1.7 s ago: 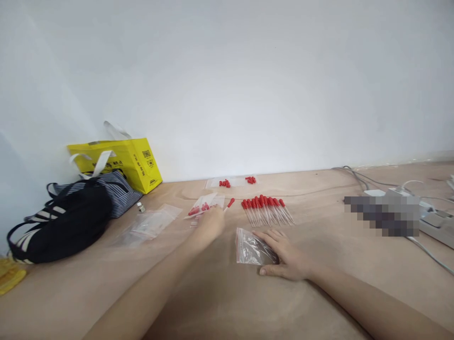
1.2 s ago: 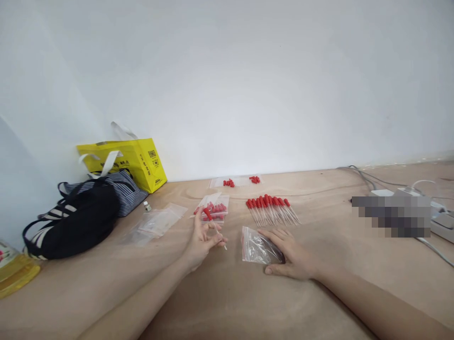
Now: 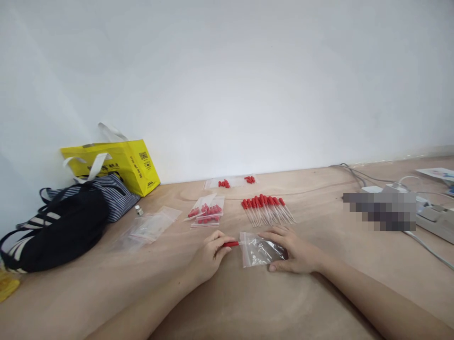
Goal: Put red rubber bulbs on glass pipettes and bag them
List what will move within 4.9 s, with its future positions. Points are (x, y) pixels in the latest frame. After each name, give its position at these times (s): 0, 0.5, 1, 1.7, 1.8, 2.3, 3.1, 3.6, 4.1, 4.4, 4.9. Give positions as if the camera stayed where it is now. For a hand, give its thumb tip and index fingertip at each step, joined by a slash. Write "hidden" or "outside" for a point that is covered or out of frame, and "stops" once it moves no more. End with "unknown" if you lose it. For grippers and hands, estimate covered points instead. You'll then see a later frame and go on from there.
glass pipette with red bulb: (242, 244) (259, 246) (263, 245) (263, 245) (263, 245) (263, 245) (263, 245) (263, 245) (267, 246) (264, 246) (262, 246)
glass pipette with red bulb: hidden hidden (249, 212) (248, 211) (248, 212) (217, 232) (228, 244) (245, 241) (258, 244) stops
left hand: (229, 249)/(236, 244) (243, 247)/(241, 247) (244, 241)/(242, 239) (242, 205)/(246, 203) (243, 204)/(247, 205) (198, 230)/(204, 227) (214, 251)/(219, 248) (234, 245)/(232, 242) (246, 246)/(246, 244) (239, 249)/(239, 246) (244, 246)/(237, 243)

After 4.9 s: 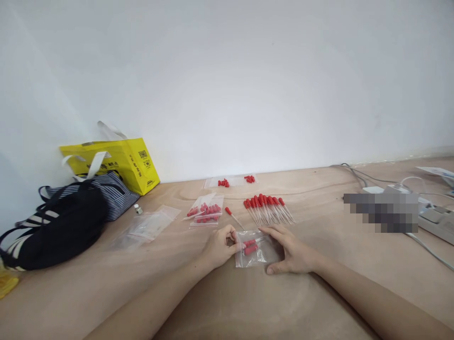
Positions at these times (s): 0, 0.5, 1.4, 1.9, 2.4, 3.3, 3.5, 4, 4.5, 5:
glass pipette with red bulb: (233, 217) (234, 217) (220, 241) (242, 240) (250, 244) (259, 239) (259, 239) (259, 239) (259, 239) hidden
glass pipette with red bulb: hidden hidden hidden hidden hidden hidden (253, 212) (240, 191) (221, 245) (236, 253)
left hand: (242, 246)/(235, 243) (231, 215)/(233, 214) (209, 243)/(210, 246) (235, 246)/(233, 241) (240, 249)/(245, 247) (247, 209)/(249, 208) (261, 203)/(257, 198) (243, 188)/(241, 188) (207, 235)/(204, 234) (222, 241)/(217, 240)
right hand: (270, 276)/(258, 229) (271, 276)/(258, 236) stops

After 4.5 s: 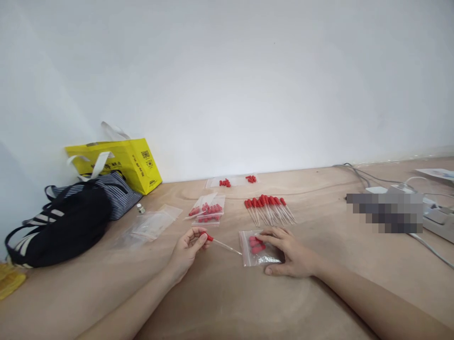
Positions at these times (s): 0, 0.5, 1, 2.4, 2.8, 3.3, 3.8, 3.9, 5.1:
clear zip bag: (260, 248) (260, 248) (260, 247) (253, 247) (250, 245) (251, 241) (249, 240) stops
glass pipette with red bulb: (223, 245) (238, 252) (233, 243) (251, 240) (250, 236) (249, 230) (249, 230) (249, 230) hidden
glass pipette with red bulb: hidden hidden hidden (251, 212) (251, 212) (252, 212) (243, 199) (233, 196) (232, 227)
left hand: (209, 235)/(206, 233) (223, 241)/(219, 240) (217, 237)/(213, 236) (236, 249)/(238, 249) (233, 230)/(236, 231) (258, 197)/(256, 194) (241, 188)/(241, 187) (229, 188)/(230, 187) (221, 224)/(218, 223)

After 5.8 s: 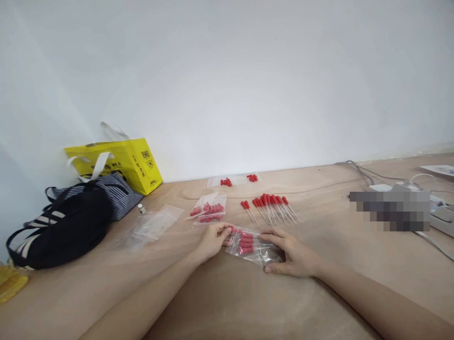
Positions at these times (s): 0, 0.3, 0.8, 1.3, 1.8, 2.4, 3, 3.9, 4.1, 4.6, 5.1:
clear zip bag: (252, 246) (252, 246) (257, 248) (258, 252) (255, 257) (257, 257) (227, 263) (244, 232) (243, 232) (244, 229) (237, 233)
glass pipette with red bulb: (242, 233) (243, 232) (247, 234) (250, 240) (241, 248) (254, 244) (220, 252) hidden hidden hidden hidden
left hand: (235, 230)/(234, 229) (234, 228)/(227, 232) (242, 238)/(235, 227) (246, 247)/(250, 229) (232, 252)/(238, 236) (239, 245)/(238, 235) (195, 258)/(199, 263) (231, 258)/(234, 250) (234, 259)/(236, 247) (249, 246)/(250, 248) (235, 249)/(238, 250)
right hand: (270, 276)/(258, 238) (271, 276)/(259, 238) (270, 276)/(258, 237) (271, 276)/(258, 236) (275, 272)/(262, 231) (287, 283)/(267, 237) (284, 282)/(266, 240) (262, 245)/(256, 243) (262, 246)/(259, 247) (257, 244)/(257, 249) (254, 246)/(252, 249)

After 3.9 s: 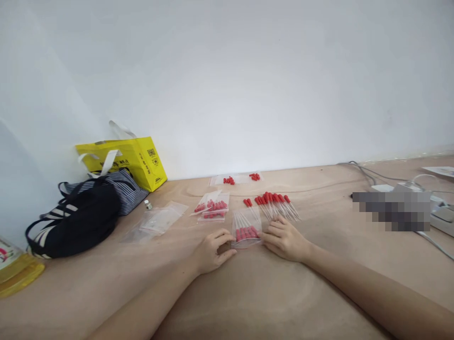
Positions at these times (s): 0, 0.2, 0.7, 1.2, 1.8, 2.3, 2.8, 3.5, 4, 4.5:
left hand: (235, 252)/(237, 244) (237, 253)/(239, 242) (251, 241)/(253, 243) (238, 243)/(241, 244) (228, 242)/(232, 241) (229, 244)/(234, 244) (228, 243)/(231, 242) (234, 239)/(239, 239) (236, 242)/(239, 242) (224, 240)/(225, 242)
right hand: (265, 240)/(258, 238) (264, 241)/(261, 243) (260, 239)/(259, 244) (256, 241)/(254, 244) (262, 237)/(258, 241) (241, 242)/(243, 247) (254, 236)/(250, 239) (256, 236)/(253, 241) (254, 237)/(252, 243) (249, 236)/(248, 238)

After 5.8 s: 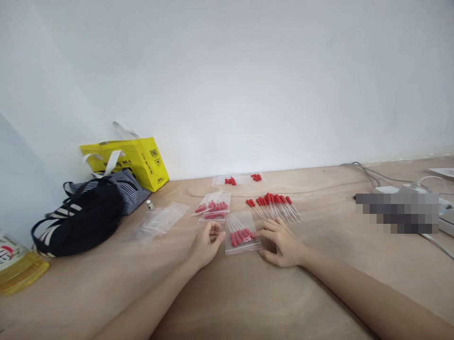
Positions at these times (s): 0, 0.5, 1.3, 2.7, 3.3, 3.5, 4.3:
clear zip bag: (242, 233) (243, 228) (212, 204) stops
clear zip bag: hidden hidden hidden (241, 256) (246, 243) (246, 240) (246, 236)
left hand: (223, 233)/(220, 232) (243, 227)/(237, 228) (205, 195)/(202, 196) (231, 278)/(249, 253) (249, 257)/(255, 230) (252, 254)/(253, 228) (247, 247)/(248, 224)
right hand: (263, 253)/(253, 240) (258, 242)/(255, 248) (258, 244)/(253, 246) (257, 237)/(259, 238) (264, 240)/(265, 242) (262, 249)/(261, 247) (264, 266)/(247, 243)

